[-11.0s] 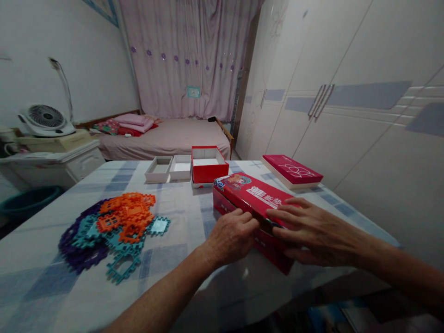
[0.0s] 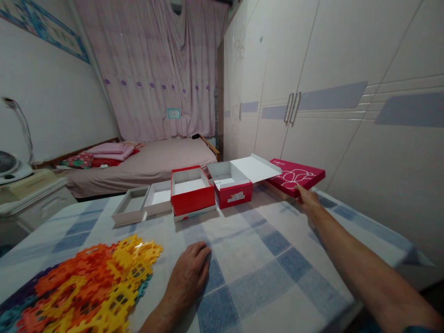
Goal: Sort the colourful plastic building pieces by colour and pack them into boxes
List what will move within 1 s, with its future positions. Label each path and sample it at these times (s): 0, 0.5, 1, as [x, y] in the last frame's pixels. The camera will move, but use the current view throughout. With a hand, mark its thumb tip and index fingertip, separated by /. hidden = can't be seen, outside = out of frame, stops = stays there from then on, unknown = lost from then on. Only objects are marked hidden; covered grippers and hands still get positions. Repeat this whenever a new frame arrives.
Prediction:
flat magenta box lid: [295, 176] [278, 167] [247, 173]
shallow beige box tray: [291, 192] [291, 192] [282, 181]
bunch of lime green building pieces: hidden [294, 186] [281, 182]
right hand: [295, 187]/[297, 189] [271, 189]/[273, 187] [278, 196]/[279, 188]

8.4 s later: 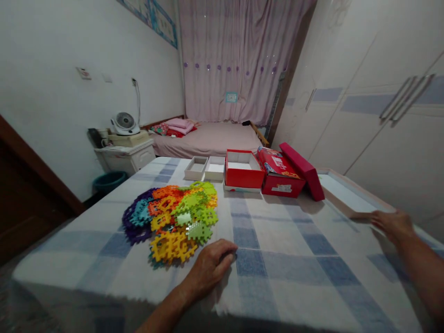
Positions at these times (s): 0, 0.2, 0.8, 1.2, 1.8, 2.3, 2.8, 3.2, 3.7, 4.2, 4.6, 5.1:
bunch of yellow building pieces: [173, 242] [173, 242] [184, 240] [210, 238] [243, 241] stops
bunch of lime green building pieces: [198, 207] [198, 207] [198, 207] [213, 205] [218, 198] [219, 198] [231, 207] [238, 212] [233, 209] [240, 214] [248, 215] [248, 215]
bunch of orange building pieces: [165, 199] [165, 199] [165, 199] [165, 199] [165, 199] [165, 199] [165, 199] [165, 199] [165, 199] [165, 199] [173, 199] [178, 196]
bunch of teal building pieces: [142, 212] [142, 212] [142, 212] [142, 212] [142, 212] [142, 212] [142, 212] [142, 212] [142, 212] [142, 212] [147, 210] [160, 201]
left hand: [232, 255]/[240, 253] [222, 255]/[232, 250] [192, 255]/[185, 222] [215, 244]/[215, 222] [225, 196]/[221, 187] [216, 190]/[211, 183] [224, 200]/[223, 192] [247, 199]/[245, 198] [222, 193]/[221, 184] [237, 198]/[239, 192] [171, 191]/[165, 185] [170, 200]/[161, 190]

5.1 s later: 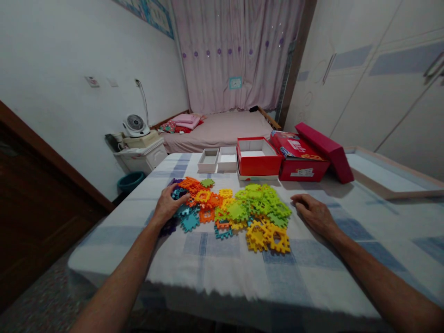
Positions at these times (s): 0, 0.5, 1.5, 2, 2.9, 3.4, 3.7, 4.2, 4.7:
bunch of orange building pieces: [194, 190] [206, 183] [203, 182] [216, 179] [225, 165] [282, 203] stops
bunch of teal building pieces: [179, 195] [206, 189] [232, 210] [232, 210] [232, 210] [232, 210] [232, 210] [218, 217] [233, 208]
bunch of purple building pieces: [166, 225] [166, 225] [166, 225] [166, 225] [166, 225] [166, 225] [182, 211] [194, 211] [215, 205]
left hand: [188, 194]/[178, 185] [209, 189]/[208, 182] unknown

